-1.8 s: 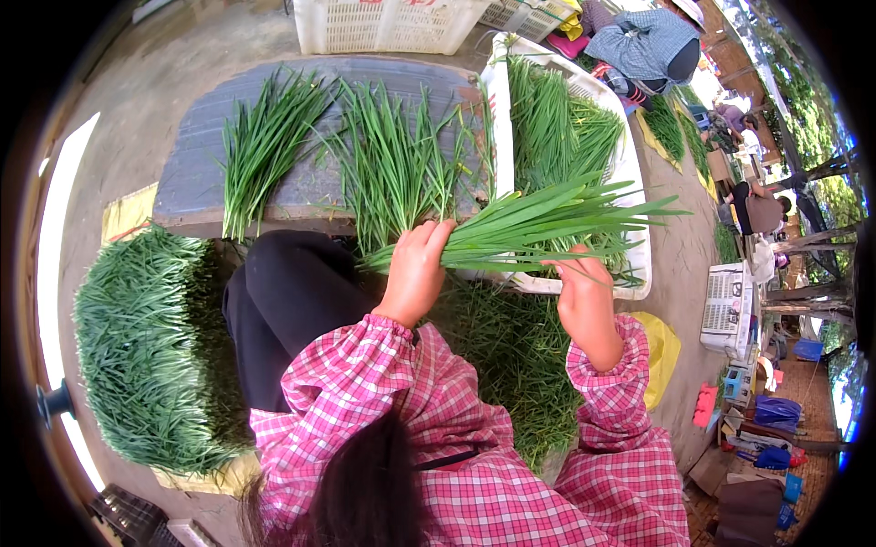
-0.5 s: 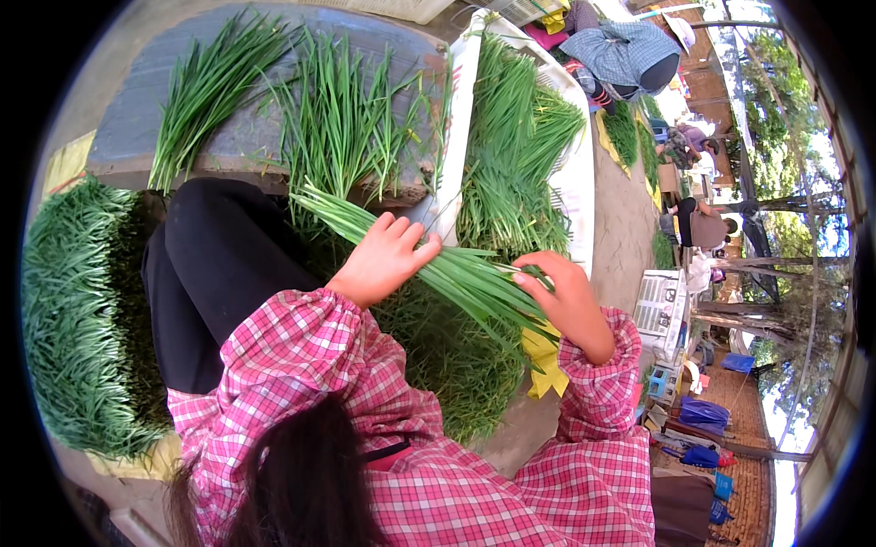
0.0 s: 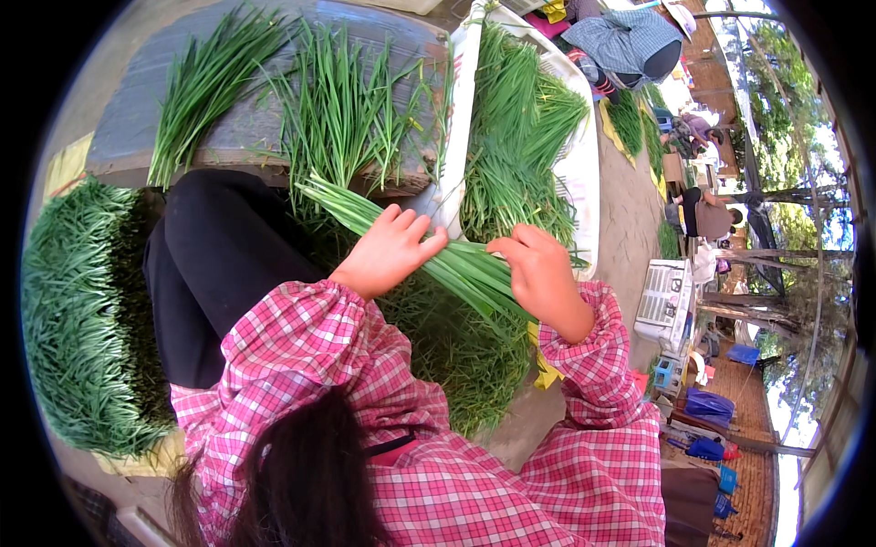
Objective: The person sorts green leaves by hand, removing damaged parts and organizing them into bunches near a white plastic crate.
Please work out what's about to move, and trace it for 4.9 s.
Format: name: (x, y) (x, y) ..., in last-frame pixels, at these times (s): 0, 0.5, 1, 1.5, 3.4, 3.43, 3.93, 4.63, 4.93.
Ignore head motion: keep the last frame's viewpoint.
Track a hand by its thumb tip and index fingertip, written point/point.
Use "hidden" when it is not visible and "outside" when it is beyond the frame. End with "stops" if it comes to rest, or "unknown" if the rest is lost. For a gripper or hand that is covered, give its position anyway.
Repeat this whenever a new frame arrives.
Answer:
bunch of long green chives: (431, 254) (445, 247) (441, 243) (438, 247) (442, 244) (442, 244) (444, 243) (445, 228) (449, 234)
single thin chive leaf: hidden hidden hidden hidden hidden hidden hidden (635, 374) (623, 356)
left hand: (414, 248)/(435, 234) (407, 233)/(429, 212) (402, 232)/(423, 207) (405, 234)/(427, 214) (399, 226)/(419, 202) (399, 225)/(419, 201) (401, 227)/(421, 203) (386, 215)/(406, 187) (386, 216)/(409, 189)
right hand: (512, 254)/(500, 248) (651, 322)/(650, 319) (558, 304)/(573, 286) (549, 293)/(544, 279) (595, 348)/(599, 334) (591, 348)/(595, 334) (545, 323)/(543, 318) (740, 420)/(735, 417) (702, 374)/(699, 351)

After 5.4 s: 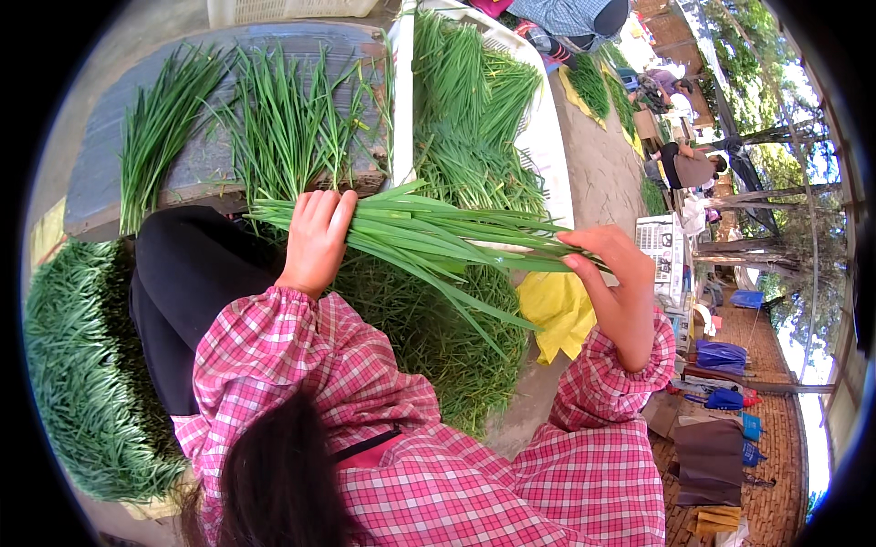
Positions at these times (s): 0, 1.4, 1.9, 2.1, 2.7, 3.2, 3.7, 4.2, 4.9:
bunch of long green chives: (402, 230) (404, 227) (401, 220) (399, 217) (401, 222) (406, 212) (376, 134) (248, 189) (264, 198)
left hand: (340, 221)/(352, 190) (342, 223)/(358, 192) (337, 224)/(355, 188) (337, 224)/(354, 188) (345, 220)/(356, 190) (335, 229)/(351, 186) (320, 211)/(315, 177) (254, 170)/(259, 157) (252, 163)/(267, 159)
right hand: (570, 263)/(570, 236) (603, 253)/(595, 238) (503, 345)/(524, 317) (488, 337)/(500, 313) (517, 331)/(505, 309) (543, 376)/(538, 386) (441, 322)/(435, 295) (437, 241)/(416, 225) (378, 306)/(366, 303)

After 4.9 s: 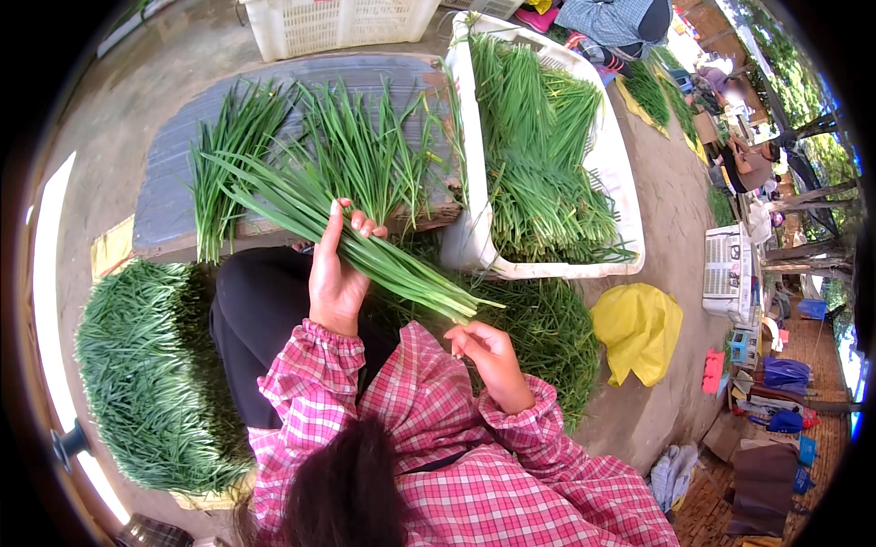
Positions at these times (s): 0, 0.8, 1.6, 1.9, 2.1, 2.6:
right hand: (458, 338)/(446, 334) (469, 346)/(462, 350) (453, 340)/(446, 331) (518, 317)/(510, 304) (471, 321)/(469, 301) (502, 364)/(497, 355)

